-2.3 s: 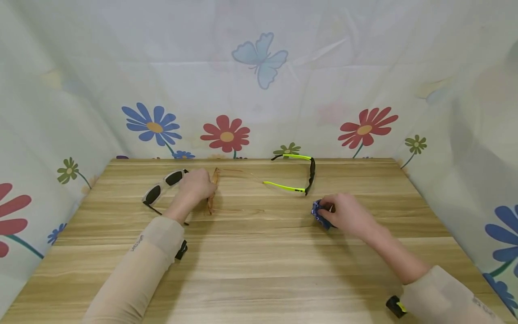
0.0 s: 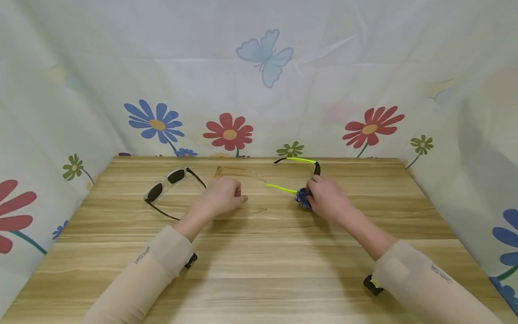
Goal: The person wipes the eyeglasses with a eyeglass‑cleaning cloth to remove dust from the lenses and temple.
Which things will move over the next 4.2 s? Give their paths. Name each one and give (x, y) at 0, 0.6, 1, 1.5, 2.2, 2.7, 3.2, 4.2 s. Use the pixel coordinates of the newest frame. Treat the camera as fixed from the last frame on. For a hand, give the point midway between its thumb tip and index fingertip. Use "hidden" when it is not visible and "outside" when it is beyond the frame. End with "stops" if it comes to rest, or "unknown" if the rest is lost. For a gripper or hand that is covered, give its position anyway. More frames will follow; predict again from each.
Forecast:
black sunglasses with neon yellow temples: (315, 177) (300, 192) (295, 194) (291, 194) (292, 196) (290, 195) (292, 188) (290, 181)
blue patterned cleaning cloth: (303, 198) (290, 209) (283, 212) (284, 209) (300, 201) (295, 207) (288, 202) (276, 196)
left hand: (247, 198) (275, 200) (279, 204) (279, 203) (277, 192) (278, 194) (278, 188) (273, 182)
right hand: (310, 194) (295, 204) (288, 208) (289, 206) (304, 196) (298, 202) (293, 198) (280, 191)

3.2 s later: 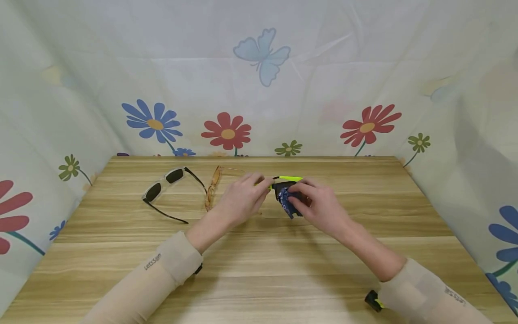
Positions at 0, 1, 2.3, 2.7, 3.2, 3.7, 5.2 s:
black sunglasses with neon yellow temples: (291, 186) (288, 180) (287, 174) (286, 173) (285, 171) stops
blue patterned cleaning cloth: (287, 201) (274, 194) (274, 187) (270, 189) (274, 182) (283, 180) (281, 181)
left hand: (276, 187) (271, 181) (270, 183) (269, 184) (268, 182) stops
right hand: (291, 197) (278, 190) (281, 183) (274, 185) (280, 178) (287, 174) (285, 177)

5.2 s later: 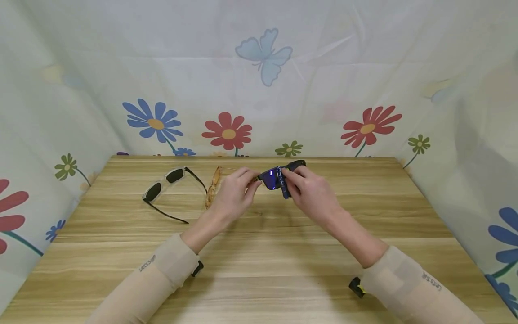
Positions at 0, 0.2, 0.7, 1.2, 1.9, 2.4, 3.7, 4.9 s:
blue patterned cleaning cloth: (282, 182) (284, 182) (292, 180) (301, 174) (290, 176) (301, 172) (295, 173) (291, 177)
right hand: (286, 177) (288, 177) (296, 174) (304, 168) (292, 169) (302, 166) (297, 167) (295, 170)

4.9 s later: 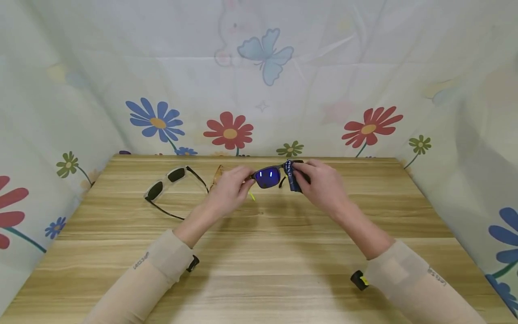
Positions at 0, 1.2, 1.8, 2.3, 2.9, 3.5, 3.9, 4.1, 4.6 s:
black sunglasses with neon yellow temples: (281, 172) (281, 200) (280, 202) (271, 208) (270, 200) (277, 200) (285, 198) stops
blue patterned cleaning cloth: (292, 176) (294, 179) (293, 184) (289, 191) (290, 194) (283, 208) (277, 214) (276, 216) (275, 218)
left hand: (260, 179) (271, 199) (270, 193) (268, 187) (266, 181) (268, 192) (273, 198) (274, 200) (273, 202)
right hand: (296, 169) (297, 172) (296, 176) (292, 184) (292, 187) (284, 201) (277, 207) (275, 207) (273, 208)

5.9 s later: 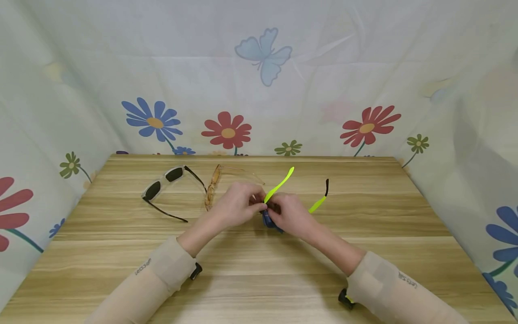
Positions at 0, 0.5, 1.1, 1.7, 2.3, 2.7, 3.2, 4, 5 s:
blue patterned cleaning cloth: (270, 219) (272, 214) (269, 218) (271, 210) (270, 210) (271, 208) (274, 208) (285, 209) (284, 214)
right hand: (270, 207) (273, 208) (268, 210) (274, 206) (271, 203) (272, 203) (276, 203) (290, 203) (286, 209)

